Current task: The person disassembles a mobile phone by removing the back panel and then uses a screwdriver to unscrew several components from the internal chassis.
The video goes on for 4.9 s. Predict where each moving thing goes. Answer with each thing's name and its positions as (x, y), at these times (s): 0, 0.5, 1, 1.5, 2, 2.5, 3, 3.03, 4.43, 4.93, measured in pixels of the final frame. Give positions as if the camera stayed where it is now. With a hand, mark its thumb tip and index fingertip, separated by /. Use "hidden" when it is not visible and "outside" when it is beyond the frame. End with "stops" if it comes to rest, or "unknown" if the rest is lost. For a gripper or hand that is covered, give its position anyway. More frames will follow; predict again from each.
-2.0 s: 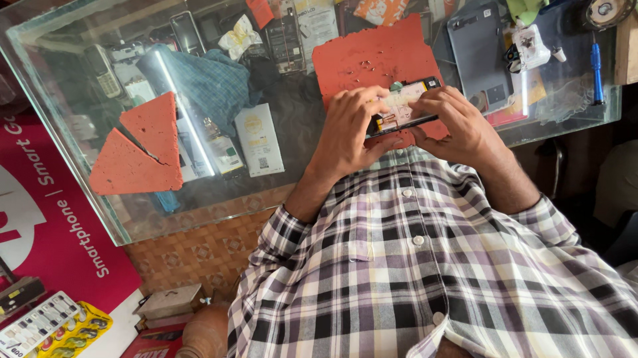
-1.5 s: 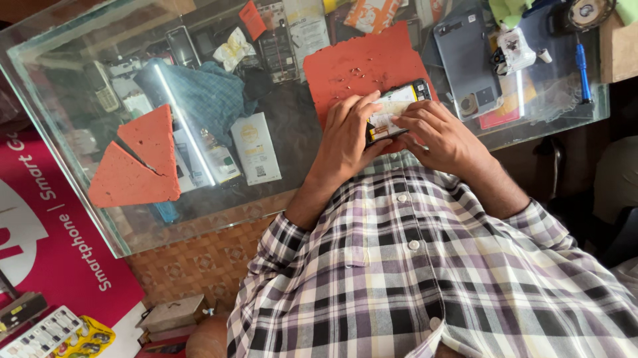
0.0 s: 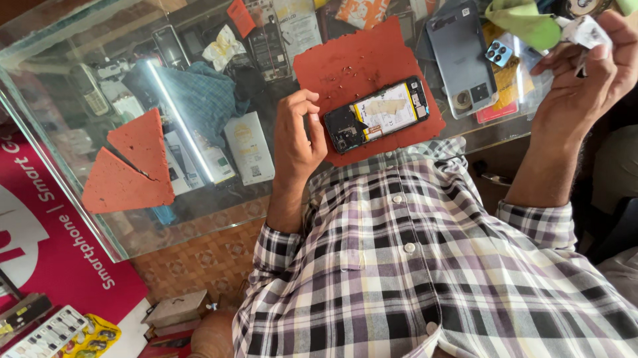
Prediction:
small square camera lens cover: (499, 53) (499, 53) (499, 53) (499, 53) (499, 53) (495, 53) (485, 61) (484, 64) (376, 122) (340, 97)
small white plastic parts bag: (586, 35) (613, 30) (618, 14) (569, 10) (555, 33) stops
light green cloth: (524, 24) (533, 18) (535, 16) (504, 19) stops
grey-blue phone back panel: (462, 60) (462, 60) (462, 60) (462, 60) (462, 60) (454, 58) (447, 65) stops
left hand: (312, 112)/(313, 108) (308, 115)/(310, 112) (311, 113)/(310, 110) (310, 112)/(309, 107) (312, 112)/(312, 107) (311, 111)/(311, 105) (311, 113)/(311, 106) (312, 113)/(311, 106) (371, 143)/(379, 119) (324, 100)/(327, 61)
right hand: (604, 54)/(594, 31) (632, 65)/(616, 19) outside/(624, 20) (587, 26)/(587, 13) (543, 59)/(541, 46) (504, 75)/(513, 54) (492, 76)/(496, 72) (488, 80)/(494, 79) (385, 133)/(381, 110) outside/(625, 5)

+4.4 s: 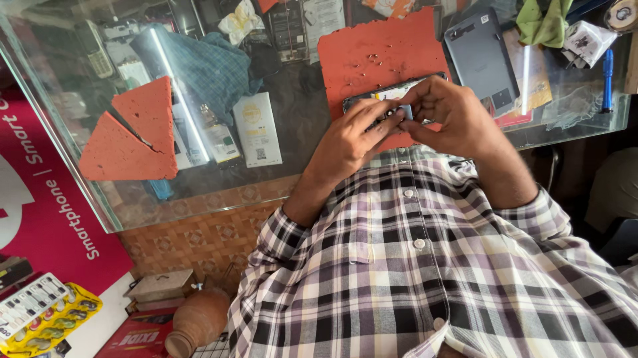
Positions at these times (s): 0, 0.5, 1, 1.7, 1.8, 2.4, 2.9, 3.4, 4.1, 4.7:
small square camera lens cover: (403, 112) (370, 82) (332, 79) (325, 87) (324, 88) (326, 86) (347, 95) (359, 100) (365, 115) hidden
teal cleaning brush: hidden hidden hidden (408, 117) (402, 126) (403, 128) (400, 109) (405, 121) (442, 81) hidden
left hand: (392, 135)/(405, 110) (352, 83)/(360, 44) (322, 86)/(326, 57) (315, 92)/(320, 67) (315, 92)/(320, 68) (317, 91)/(321, 67) (340, 112)/(339, 82) (361, 118)/(352, 87) (361, 135)/(353, 104) (389, 192)/(395, 159)
right hand: (408, 126)/(407, 101) outside unknown

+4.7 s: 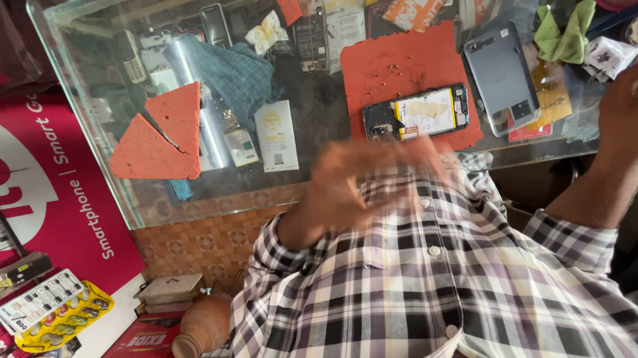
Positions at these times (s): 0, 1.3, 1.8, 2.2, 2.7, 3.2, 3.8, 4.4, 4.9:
blue precision screwdriver: (628, 89) (628, 89) (628, 89) (628, 89) (628, 89) (628, 89) (628, 89) (628, 89) (629, 70)
left hand: (413, 194)/(423, 161) (375, 157)/(361, 113) (373, 143)/(370, 126) (377, 140)/(370, 132) (377, 139)/(370, 131) (374, 143)/(363, 102) (378, 149)/(358, 91) (377, 135)/(361, 86) (379, 81)/(375, 72)
right hand: (603, 66)/(603, 58) (392, 143)/(384, 133) (388, 143)/(383, 135) (389, 142)/(386, 127) (388, 143)/(385, 127) (385, 144)/(382, 126) (382, 144)/(381, 127) (505, 87)/(497, 86) (616, 78)/(620, 65)

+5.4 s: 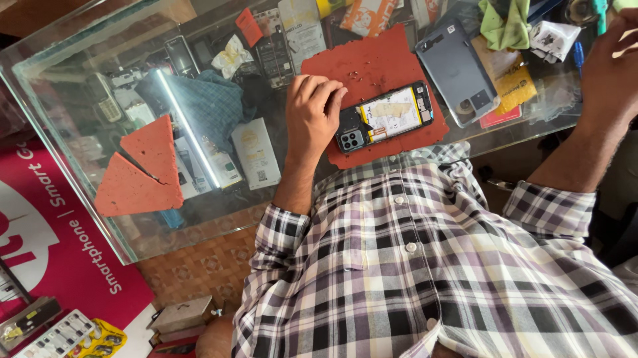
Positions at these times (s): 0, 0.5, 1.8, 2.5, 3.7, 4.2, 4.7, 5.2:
teal cleaning brush: (601, 16) (601, 16) (585, 36) (555, 74) stops
blue precision screwdriver: (578, 56) (578, 56) (578, 56) (578, 56) (498, 118) (365, 149) (311, 142) (317, 148)
left hand: (344, 89)/(337, 87) (346, 90)/(338, 88) (341, 98)/(334, 91) (326, 104)/(314, 95) (306, 116)/(301, 118) (295, 107)/(288, 108) (295, 100)/(287, 99) (295, 135)/(284, 130)
right hand: (618, 37)/(618, 25) outside/(633, 9) (587, 37)/(581, 32) (596, 48)/(590, 49) (513, 123)/(521, 115) (392, 148)/(409, 129) (366, 148)/(371, 138) (366, 157)/(379, 147)

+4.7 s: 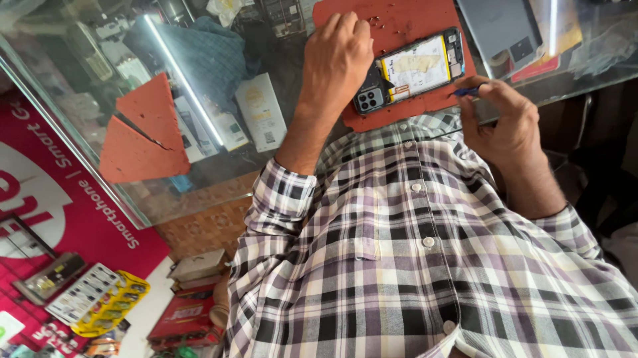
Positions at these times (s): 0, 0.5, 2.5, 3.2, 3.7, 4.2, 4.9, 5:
blue precision screwdriver: (469, 92) (467, 103) (497, 168) (482, 113) (533, 83) outside (466, 132) (465, 132)
left hand: (367, 39)/(359, 38) (378, 85)/(367, 79) unknown
right hand: (463, 96)/(486, 84) (459, 108)/(492, 95) (486, 171)/(483, 152) (461, 123)/(464, 102) (514, 77)/(514, 87) outside (447, 124)/(498, 131) (446, 125)/(501, 128)

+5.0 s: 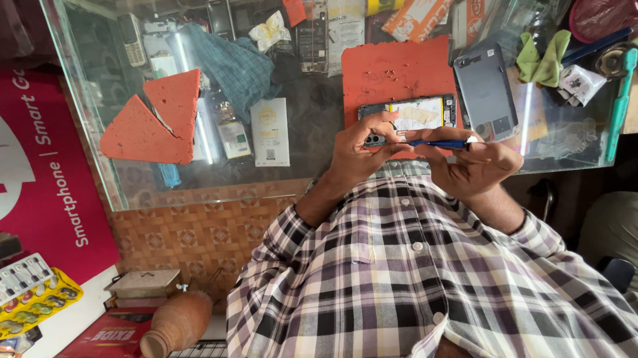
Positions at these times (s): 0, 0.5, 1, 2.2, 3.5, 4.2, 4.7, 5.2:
blue precision screwdriver: (443, 144) (418, 147) (418, 121) (404, 132) (398, 129) (396, 133) (399, 130) (402, 132)
left hand: (405, 148)/(395, 114) (402, 140)/(396, 114) (398, 152)/(388, 110) (384, 131)/(382, 121) (375, 66)/(369, 66) (374, 74)/(367, 73) (371, 108)/(365, 105) (373, 128)/(366, 125)
right hand: (426, 143)/(474, 141) (406, 146)/(435, 139) (415, 131)/(440, 110) (401, 139)/(413, 123) (395, 136)/(401, 124) (392, 137)/(402, 134) (394, 139)/(415, 128) (391, 136)/(415, 128)

